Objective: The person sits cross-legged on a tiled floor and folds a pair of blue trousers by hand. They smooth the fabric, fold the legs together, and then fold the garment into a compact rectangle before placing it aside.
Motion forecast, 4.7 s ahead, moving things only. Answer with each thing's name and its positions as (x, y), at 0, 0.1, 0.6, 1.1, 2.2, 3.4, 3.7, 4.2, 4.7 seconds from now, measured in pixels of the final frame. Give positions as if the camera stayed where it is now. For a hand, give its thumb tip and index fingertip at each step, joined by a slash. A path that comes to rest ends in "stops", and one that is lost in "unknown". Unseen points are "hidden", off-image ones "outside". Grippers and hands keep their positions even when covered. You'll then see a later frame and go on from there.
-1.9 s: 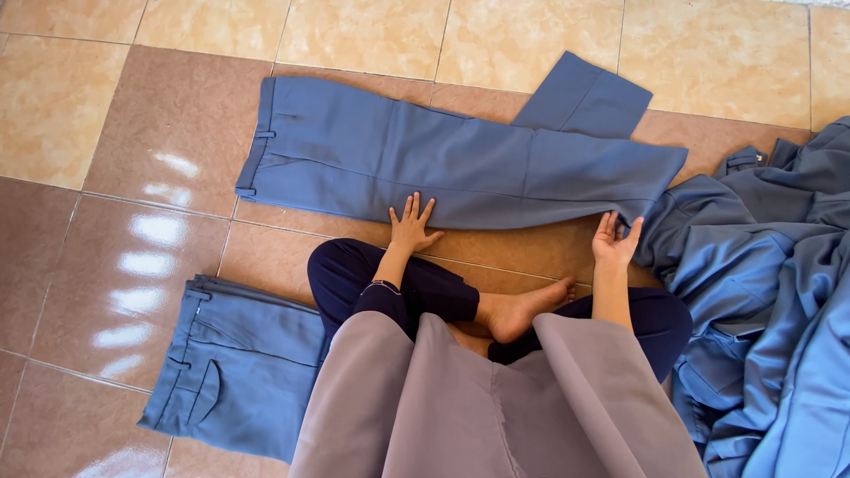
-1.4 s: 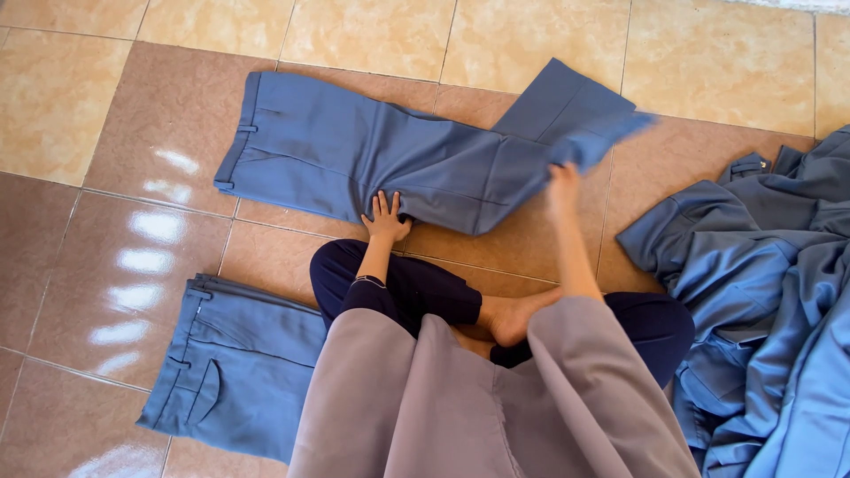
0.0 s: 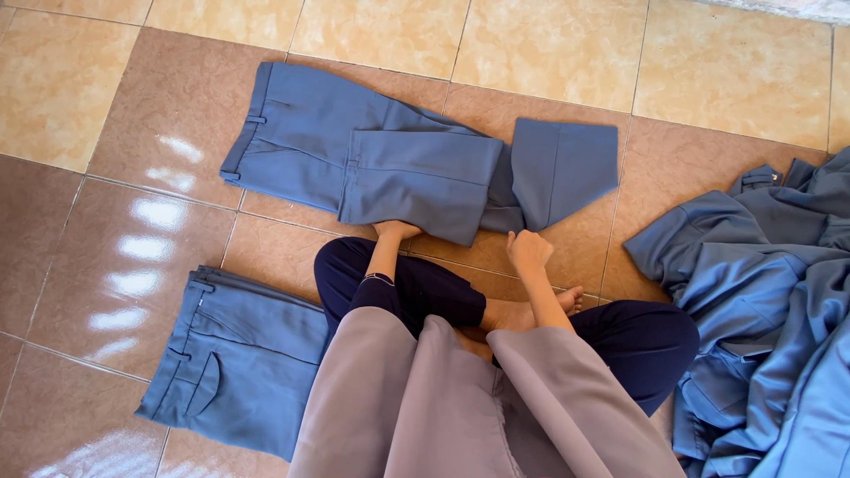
left hand: (428, 228)/(404, 197) (427, 229)/(406, 201) (424, 224)/(405, 203) (419, 222)/(404, 206) (390, 202)/(379, 192) (533, 256)/(545, 236) (461, 245)/(454, 201) (423, 228)/(410, 187) (430, 231)/(418, 187)
right hand: (507, 234)/(521, 241) (507, 232)/(515, 227) (511, 211)/(517, 191) (566, 248)/(621, 231) (563, 253)/(576, 234) (594, 228)/(604, 234) (608, 235)/(614, 254) (590, 233)/(592, 236) (599, 248)/(606, 249)

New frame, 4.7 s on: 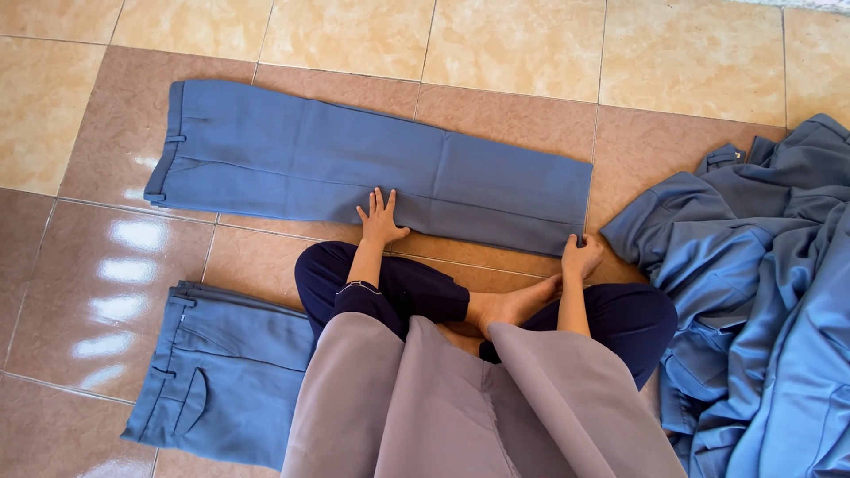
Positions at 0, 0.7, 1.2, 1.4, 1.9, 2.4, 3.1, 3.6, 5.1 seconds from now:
blue trousers: (372, 165) (391, 170) (399, 176) (387, 174) (371, 168) (354, 165) (399, 168) (501, 183) (443, 173)
left hand: (409, 232)/(394, 189) (422, 226)/(402, 194) (450, 215)/(449, 206) (491, 207)/(486, 211) (425, 200)/(422, 182) (346, 197)/(329, 183) (394, 203)/(384, 183) (412, 213)/(384, 182) (416, 181)/(411, 170)
right hand: (574, 236)/(581, 237) (603, 216)/(618, 215) (545, 220)/(553, 213) (507, 228)/(512, 223) (504, 230)/(517, 216) (493, 221)/(498, 223) (535, 213)/(545, 209) (634, 213)/(647, 204) (489, 226)/(495, 208)

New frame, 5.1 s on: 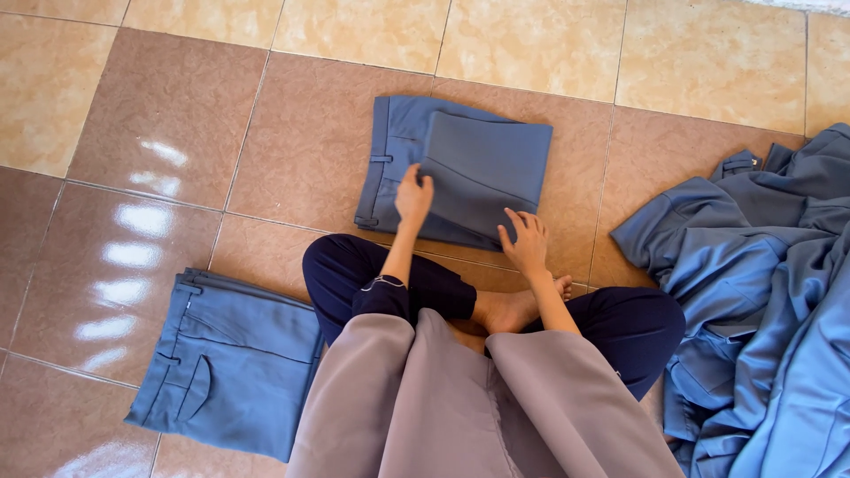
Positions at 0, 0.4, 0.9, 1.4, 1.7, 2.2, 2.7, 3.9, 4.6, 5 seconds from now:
blue trousers: (454, 171) (438, 171) (447, 167) (487, 185) (487, 184) (487, 179) (487, 178) (487, 182) (516, 175) (534, 152)
left hand: (426, 178)/(421, 167) (376, 189)/(344, 171) (427, 236)/(438, 200) (434, 213)/(426, 198) (447, 232)/(430, 196) (436, 214)/(413, 207) (439, 208)/(434, 196) (432, 214)/(415, 210) (500, 252)/(495, 203) (544, 231)/(539, 232)
right hand: (498, 227)/(505, 209) (504, 247)/(498, 209) (489, 239)/(491, 236) (504, 234)/(518, 216) (525, 238)/(553, 225) (513, 241)/(528, 229) (517, 232)/(524, 222) (534, 223)/(540, 232) (543, 203)/(557, 172) (456, 190)/(459, 161)

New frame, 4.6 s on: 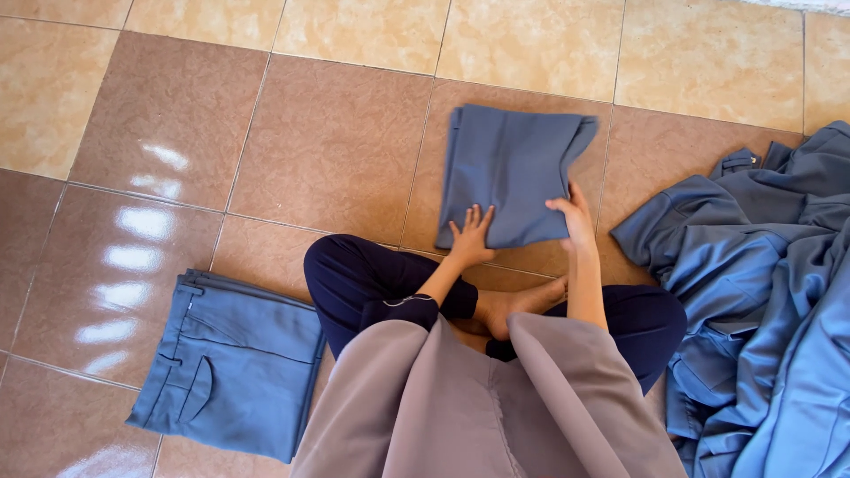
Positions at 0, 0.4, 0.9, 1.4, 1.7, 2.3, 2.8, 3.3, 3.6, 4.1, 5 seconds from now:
blue trousers: (514, 177) (532, 154) (520, 160) (517, 163) (495, 173) (495, 185) (493, 189) (493, 193) (491, 194) (489, 191) (499, 203)
left hand: (498, 253)/(493, 205) (542, 233)/(537, 233) (492, 211)/(484, 200) (451, 213)/(441, 197) (431, 223)/(420, 204) (440, 223)/(433, 217) (447, 216)/(434, 210) (431, 220)/(428, 216) (433, 197)/(420, 200) (425, 196)/(415, 189) (448, 184)/(447, 185)
right hand: (540, 204)/(554, 174) (454, 191)/(457, 162) (487, 197)/(491, 188) (559, 221)/(574, 212) (541, 230)/(556, 218) (534, 232)/(540, 231) (530, 240)/(540, 240) (527, 240)/(540, 234) (548, 217)/(553, 217) (544, 200)/(557, 197) (542, 197)/(554, 197)

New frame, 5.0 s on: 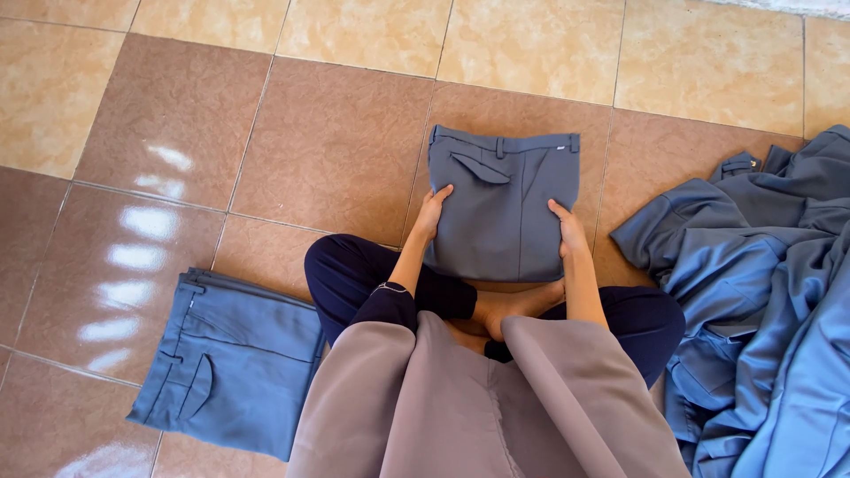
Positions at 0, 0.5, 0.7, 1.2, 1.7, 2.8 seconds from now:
blue trousers: (503, 204) (457, 189) (403, 198) (247, 274) (163, 366) (211, 387)
left hand: (453, 185)/(452, 186) (387, 193)/(388, 191) (327, 216)/(332, 214) (167, 342)/(183, 338) (122, 452)/(135, 452) (237, 403)/(192, 418)
right hand: (547, 199)/(559, 199) (511, 186)/(520, 180) (459, 185)/(471, 176) (311, 232)/(313, 219) (199, 311)/(208, 291) (241, 375)/(219, 354)

